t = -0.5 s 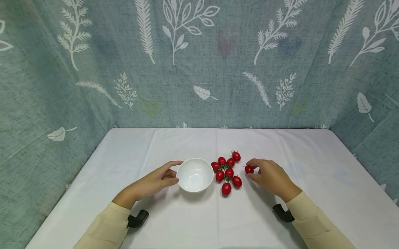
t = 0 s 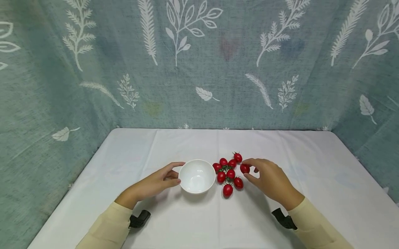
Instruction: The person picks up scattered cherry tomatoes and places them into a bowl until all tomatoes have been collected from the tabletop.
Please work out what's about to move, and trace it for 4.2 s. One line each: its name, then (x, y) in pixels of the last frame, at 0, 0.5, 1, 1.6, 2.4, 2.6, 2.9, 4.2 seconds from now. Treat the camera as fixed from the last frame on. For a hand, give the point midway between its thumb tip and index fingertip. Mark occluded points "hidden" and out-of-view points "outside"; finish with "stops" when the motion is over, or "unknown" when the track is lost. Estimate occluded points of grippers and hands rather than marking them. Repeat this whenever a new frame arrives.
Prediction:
red cherry tomato: (245, 168) (234, 168) (218, 169) (206, 173) (201, 177) stops
right hand: (235, 171) (225, 170) (208, 171) (197, 175) (193, 179) (192, 179) (192, 179) (219, 168)

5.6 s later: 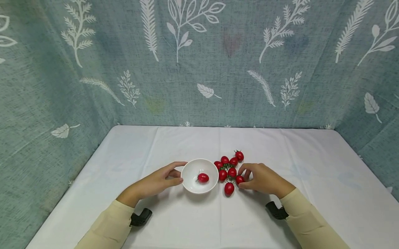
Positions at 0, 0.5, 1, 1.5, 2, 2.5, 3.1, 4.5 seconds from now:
red cherry tomato: (240, 181) (240, 180) (240, 178) (237, 174) (231, 173) (220, 171) (210, 170) (203, 177)
right hand: (231, 181) (232, 182) (232, 179) (229, 177) (222, 175) (211, 172) (202, 172) (194, 178)

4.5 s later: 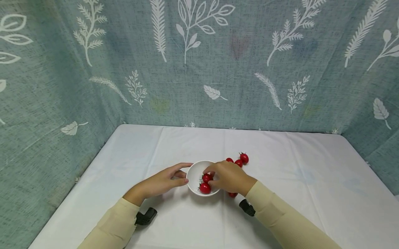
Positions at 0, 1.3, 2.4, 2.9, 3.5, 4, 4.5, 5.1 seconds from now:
right hand: (199, 179) (218, 173) (229, 176) (229, 178) (230, 178) (229, 176) (226, 173) (222, 174)

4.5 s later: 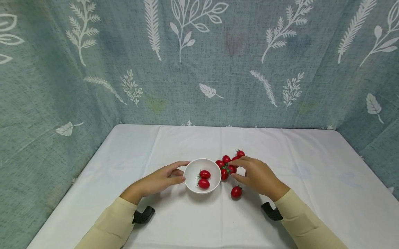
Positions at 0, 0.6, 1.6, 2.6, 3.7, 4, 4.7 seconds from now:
red cherry tomato: (232, 169) (227, 171) (213, 171) (209, 177) stops
right hand: (223, 171) (219, 172) (204, 173) (200, 180) (202, 174) (209, 170) (216, 171)

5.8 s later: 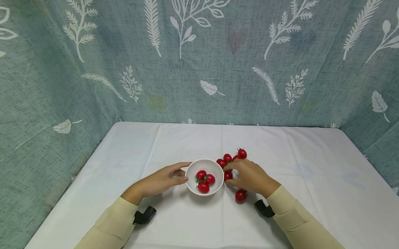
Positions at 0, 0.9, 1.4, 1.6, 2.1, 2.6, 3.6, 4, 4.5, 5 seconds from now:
red cherry tomato: (228, 176) (229, 170) (227, 169) (224, 170) (220, 173) (217, 175) (212, 174) (209, 175) (209, 177) (210, 179)
right hand: (217, 178) (218, 173) (217, 172) (215, 172) (209, 175) (207, 177) (202, 177) stops

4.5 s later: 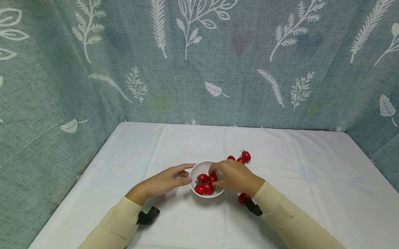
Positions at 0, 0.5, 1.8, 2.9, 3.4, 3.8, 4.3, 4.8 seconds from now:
red cherry tomato: (244, 199) (244, 199) (244, 199) (244, 199) (244, 197) (244, 196) (242, 192) (233, 185)
right hand: (204, 180) (204, 178) (228, 177) (235, 198) (235, 198) (235, 198) (233, 194) (224, 188)

